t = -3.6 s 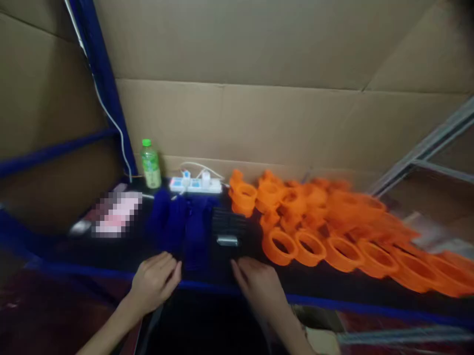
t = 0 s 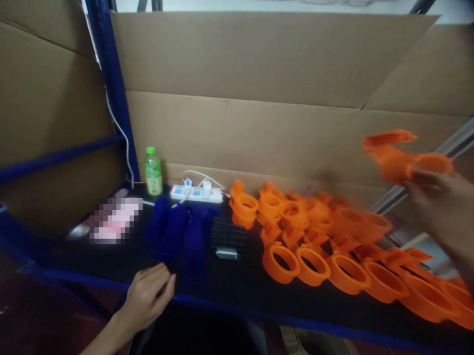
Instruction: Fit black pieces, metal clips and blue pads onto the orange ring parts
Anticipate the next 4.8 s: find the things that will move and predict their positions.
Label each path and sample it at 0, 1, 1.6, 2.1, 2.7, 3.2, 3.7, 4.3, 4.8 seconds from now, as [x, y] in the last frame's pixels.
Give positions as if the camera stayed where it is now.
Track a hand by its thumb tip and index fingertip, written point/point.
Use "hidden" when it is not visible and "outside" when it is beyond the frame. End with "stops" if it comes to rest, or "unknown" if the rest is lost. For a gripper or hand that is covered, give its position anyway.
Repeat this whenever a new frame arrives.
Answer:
orange plastic ring part: [406, 160] [167, 273] [167, 282] [165, 281] [167, 291] [172, 300] [177, 312] [184, 320] [178, 309]
serrated metal clip: hidden hidden hidden [221, 252] [212, 255] [212, 257] [211, 263] [204, 262] [200, 256]
left hand: [170, 273]/[166, 291] [170, 238]/[185, 229] [166, 245]/[191, 245] [164, 240]/[190, 243] [168, 246]/[197, 253] [177, 260]/[191, 250] [189, 273]/[199, 259] [200, 281]/[205, 264] [185, 268]/[197, 256]
right hand: [429, 173]/[444, 181] [230, 254]/[224, 249] [232, 253]/[228, 254] [233, 251]/[231, 254] [214, 247]/[215, 255] [218, 254]/[220, 263] [218, 259]/[218, 270] [214, 259]/[212, 266] [225, 228]/[221, 228]

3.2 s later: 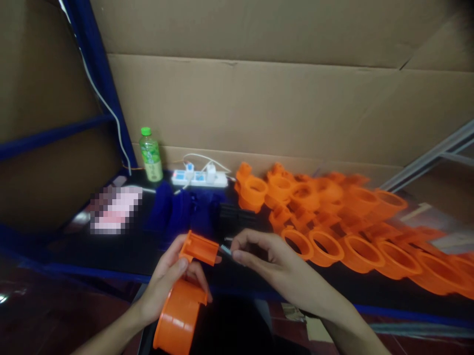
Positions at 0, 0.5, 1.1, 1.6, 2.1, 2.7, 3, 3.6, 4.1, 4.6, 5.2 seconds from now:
orange plastic ring part: [184, 296] [191, 308] [199, 314] [192, 305] [188, 301] [189, 301] [189, 300] [187, 299] [197, 300] [195, 305] [180, 303]
serrated metal clip: [226, 250] [226, 257] [217, 255] [211, 247] [207, 243] [208, 243] [207, 243] [205, 240] [197, 234] [193, 240] [183, 234]
black plastic piece: hidden hidden hidden hidden hidden hidden hidden [234, 215] [202, 244] [190, 249] [181, 242]
left hand: [187, 254]/[201, 242] [202, 267]/[209, 250] [213, 274]/[216, 254] [197, 263]/[207, 247] [193, 257]/[207, 248] [197, 258]/[208, 250] [196, 258]/[208, 250] [195, 252]/[205, 246] [194, 250]/[201, 243] [193, 256]/[189, 236] [180, 240]/[190, 243]
right hand: [234, 247]/[235, 256] [233, 253]/[234, 263] [228, 252]/[226, 260] [239, 218]/[233, 217] [245, 218]/[240, 214] [234, 219]/[228, 215] [235, 218]/[228, 215] [233, 218]/[228, 212] [215, 247]/[207, 246] [205, 261]/[195, 253] [201, 252]/[183, 242]

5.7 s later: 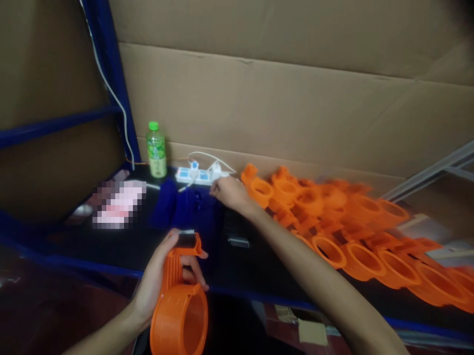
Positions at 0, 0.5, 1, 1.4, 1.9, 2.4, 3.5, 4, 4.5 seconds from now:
orange plastic ring part: [181, 301] [184, 299] [184, 300] [183, 301] [188, 303] [187, 312] [187, 317] [186, 317] [190, 296]
serrated metal clip: [187, 232] [186, 228] [186, 227] [187, 227] [190, 229] [196, 235] [202, 242] hidden hidden
black plastic piece: [186, 241] [186, 236] [186, 235] [188, 235] [191, 237] [196, 244] [200, 251] [195, 249] hidden
blue plastic pad: hidden [222, 206] [205, 232] [206, 242] [204, 243] [208, 253] [211, 261] [208, 264] [190, 236]
left hand: [179, 231]/[202, 250] [178, 229]/[206, 247] [180, 230]/[204, 265] [182, 230]/[202, 265] [185, 231]/[197, 255] [190, 237]/[201, 253] [192, 242]/[202, 249] [188, 243]/[197, 236] [189, 232]/[191, 228]
right hand: [213, 193]/[213, 194] [219, 201]/[218, 203] [214, 232]/[199, 219] [221, 248]/[194, 223] [212, 253]/[203, 235] [216, 260]/[205, 237] [214, 267]/[207, 254] [215, 270]/[208, 249] [216, 228]/[210, 216]

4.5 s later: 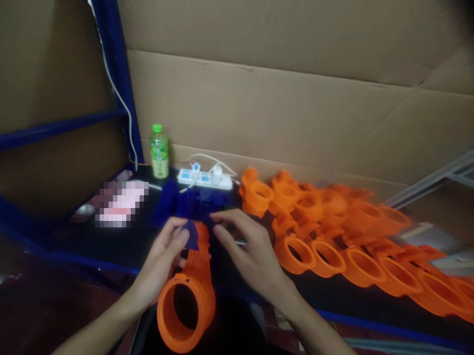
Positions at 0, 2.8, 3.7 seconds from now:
orange plastic ring part: [189, 293] [210, 226] [217, 216]
blue plastic pad: [190, 235] [202, 195] [230, 228]
right hand: [215, 228]/[210, 216] [223, 218]/[223, 201] [235, 207]/[237, 197]

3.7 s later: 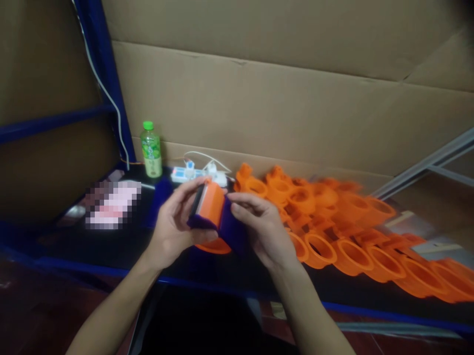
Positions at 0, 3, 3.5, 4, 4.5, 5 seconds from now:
orange plastic ring part: [378, 209] [378, 209] [390, 186] [403, 161] [184, 206] [180, 208]
left hand: [217, 231]/[207, 179] [200, 193]/[202, 189] [199, 192]/[201, 188] [201, 190]/[205, 186] [180, 174]/[188, 170] [168, 167]/[184, 166]

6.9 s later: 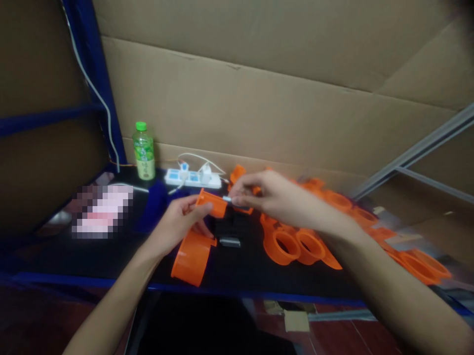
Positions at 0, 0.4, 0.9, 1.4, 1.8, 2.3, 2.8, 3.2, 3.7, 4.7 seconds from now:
orange plastic ring part: [196, 242] [199, 248] [192, 234] [198, 237] [202, 236] [208, 237] [207, 241] [202, 241] [186, 229] [193, 229]
serrated metal clip: [227, 199] [220, 198] [200, 184] [208, 188] [208, 188] [211, 191] [208, 192] [205, 190] hidden hidden
black plastic piece: hidden hidden hidden hidden [242, 219] [235, 200] [209, 199] [204, 197] [188, 184] [187, 184]
left hand: [210, 201]/[215, 205] [218, 210]/[220, 211] [200, 190]/[203, 196] [207, 196]/[209, 201] [207, 196]/[210, 198] [214, 201]/[213, 199] [216, 202]/[215, 199] [216, 202]/[216, 196] [186, 182]/[188, 188] [184, 181]/[188, 186]
right hand: [230, 196]/[234, 202] [224, 199]/[227, 203] [227, 186]/[226, 187] [245, 221]/[242, 216] [244, 222]/[239, 217] [243, 202]/[241, 196] [216, 200]/[209, 197] [216, 201]/[206, 198] [215, 189]/[207, 185] [214, 175]/[210, 168]

